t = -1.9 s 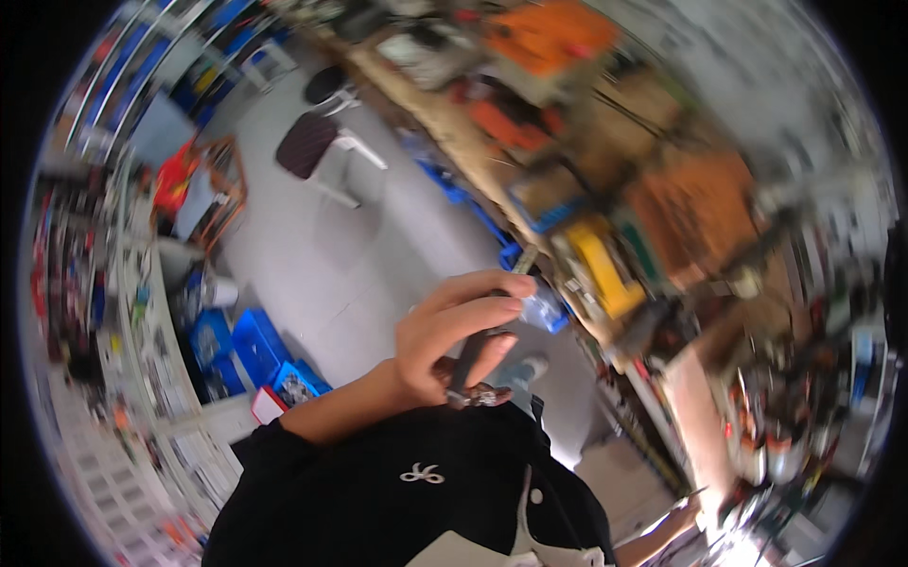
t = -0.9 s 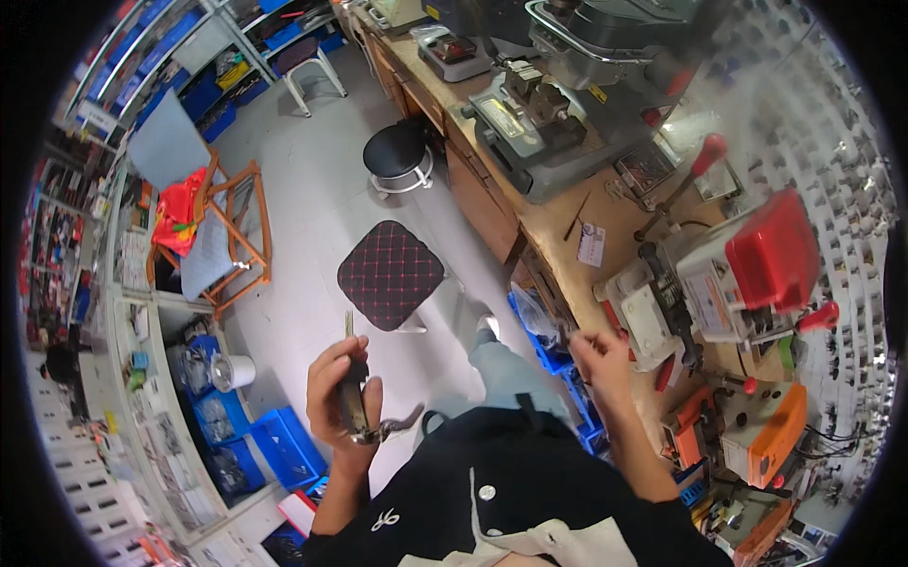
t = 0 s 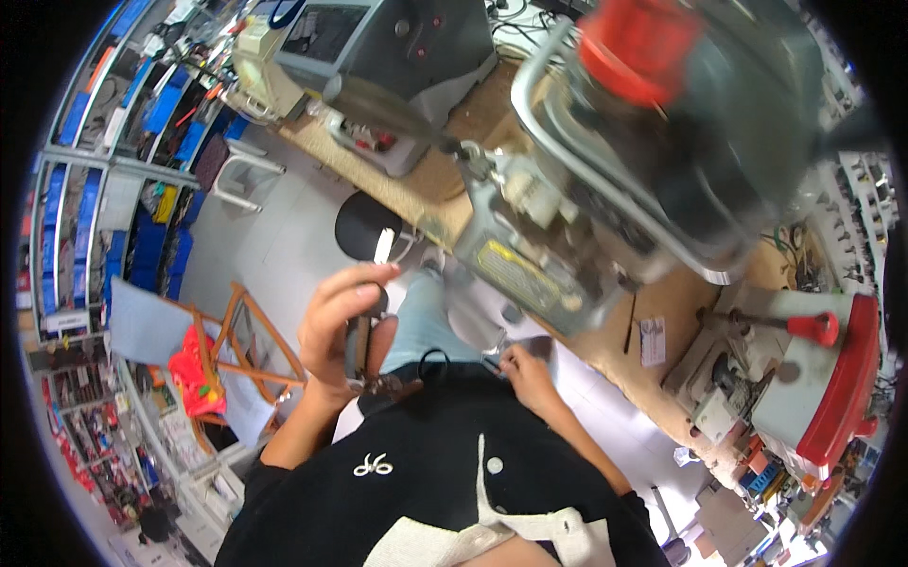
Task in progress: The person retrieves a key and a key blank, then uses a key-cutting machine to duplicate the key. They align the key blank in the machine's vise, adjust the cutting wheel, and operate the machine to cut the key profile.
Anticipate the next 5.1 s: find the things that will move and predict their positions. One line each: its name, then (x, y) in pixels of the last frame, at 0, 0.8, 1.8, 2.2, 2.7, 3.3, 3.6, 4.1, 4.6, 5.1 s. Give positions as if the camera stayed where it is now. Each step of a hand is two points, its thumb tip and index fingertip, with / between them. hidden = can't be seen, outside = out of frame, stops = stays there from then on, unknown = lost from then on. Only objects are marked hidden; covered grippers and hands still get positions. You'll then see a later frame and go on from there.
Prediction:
car key with black fob: (365, 323) (383, 278) (435, 249) (454, 252) (488, 246) (516, 268) (520, 265) (508, 269) (515, 254) (519, 253)
metal key blank: (492, 363) hidden (607, 372) (604, 330) (592, 250) (548, 284) (547, 277) (541, 273) stops
left hand: (396, 313)/(371, 287) (405, 287)/(389, 270) (453, 252)/(438, 236) (477, 242)/(478, 224) (492, 261)/(506, 241) (511, 255)/(530, 233) (521, 259)/(534, 227) (517, 273)/(532, 229) (511, 179)/(554, 178) (525, 185)/(555, 185)
right hand: (503, 363)/(506, 361) (473, 342)/(482, 336) (585, 363)/(591, 359) (590, 222)/(593, 214) (590, 212)/(594, 194) (564, 261)/(557, 218) (555, 259)/(556, 214) (538, 243)/(552, 210) stops

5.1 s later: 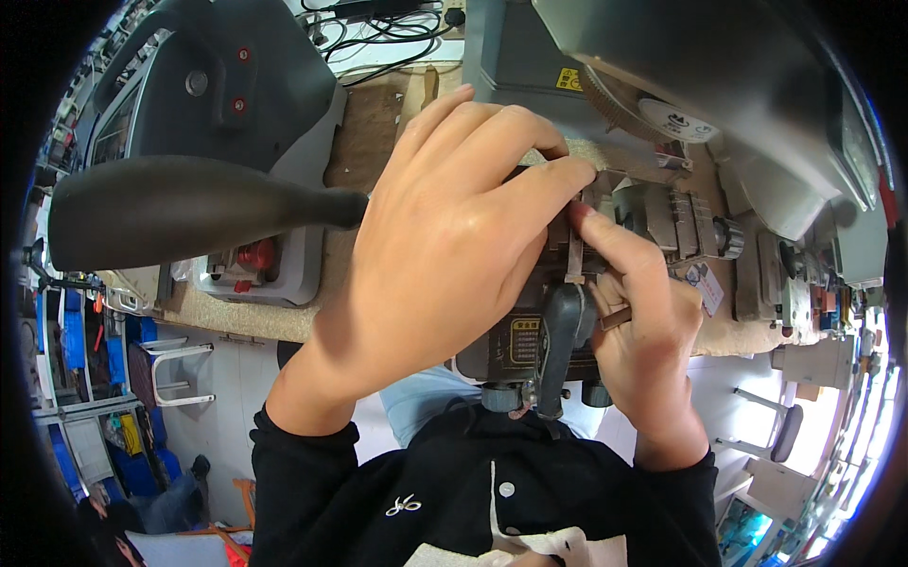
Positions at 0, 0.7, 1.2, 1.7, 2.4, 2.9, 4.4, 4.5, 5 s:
car key with black fob: (566, 315) (586, 312) (585, 312) (584, 313) (588, 315) (581, 315) stops
metal key blank: (614, 319) (631, 308) (639, 313) stops
left hand: (521, 200)/(576, 170) (474, 213)/(534, 152) (432, 229)/(516, 140) (435, 243)/(500, 128) (450, 249)/(536, 150) (534, 179)/(546, 162) (403, 230)/(532, 182) (413, 227)/(547, 178) (409, 224)/(551, 179)
right hand: (580, 284)/(582, 208) (584, 278)/(588, 204) (599, 272)/(586, 211) (606, 271)/(586, 211) (614, 265)/(591, 215) (608, 275)/(590, 226) (608, 267)/(587, 224) (607, 265)/(586, 222) (621, 269)/(592, 223)

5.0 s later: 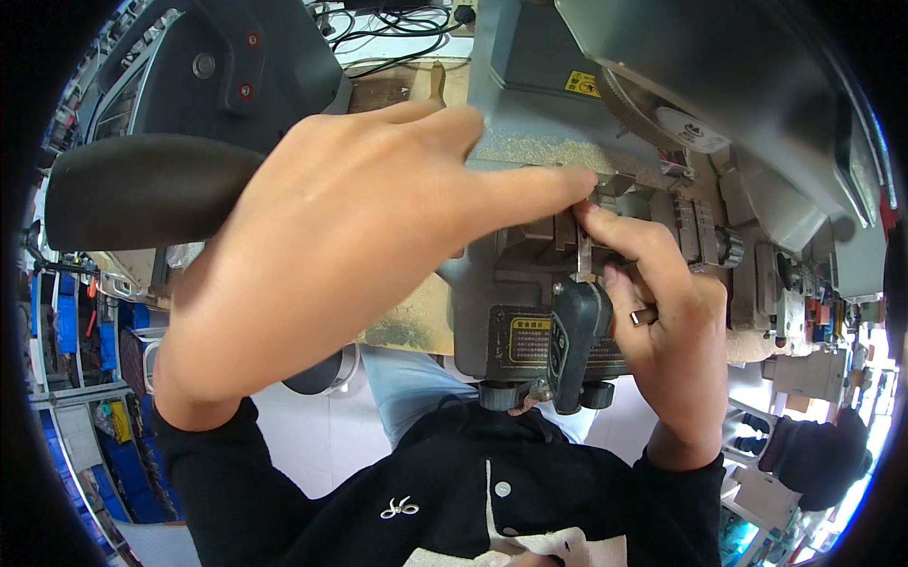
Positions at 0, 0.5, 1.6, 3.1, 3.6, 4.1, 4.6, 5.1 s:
car key with black fob: (579, 316) (586, 315) (581, 313) (555, 305) stops
metal key blank: (643, 316) (650, 312) (649, 310) hidden (730, 346) (721, 380) (722, 264) (683, 251)
left hand: (416, 217)/(562, 180) (437, 200)/(585, 176) (434, 219)/(580, 175) (427, 231)/(476, 157) (526, 305)/(621, 247) (728, 376)/(699, 345) (676, 255)/(683, 229) (643, 269)/(683, 235)
right hand: (625, 273)/(599, 226) (626, 272)/(599, 226) (631, 261)/(604, 214) (719, 219)/(728, 199) (699, 348)/(704, 266) (700, 397)/(761, 318) (707, 320)/(733, 294) (676, 294)/(699, 259)

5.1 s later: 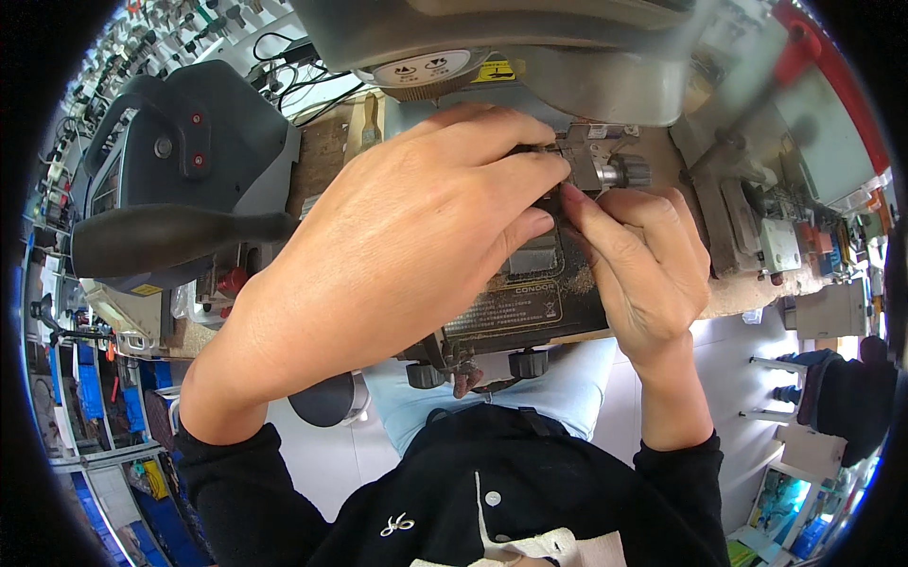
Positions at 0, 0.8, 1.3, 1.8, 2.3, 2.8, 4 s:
metal key blank: (562, 191) (555, 211) (560, 210) (563, 218) (569, 218) (582, 209) (631, 196)
ribbed vise knob: (631, 172) (632, 179) (621, 177) (623, 182) (626, 182) (623, 183) (668, 181)
left hand: (511, 219)/(551, 175) (515, 237)/(556, 172) (514, 252)/(552, 172) (507, 260)/(545, 175) (506, 264)/(543, 176) (503, 259)/(537, 177) (70, 232)/(80, 181)
right hand: (585, 241)/(583, 194) (628, 195)/(629, 144) (633, 155)/(612, 158) (627, 156)/(610, 182) (627, 182)/(616, 166) (615, 134)/(596, 179) (653, 247)/(652, 239)

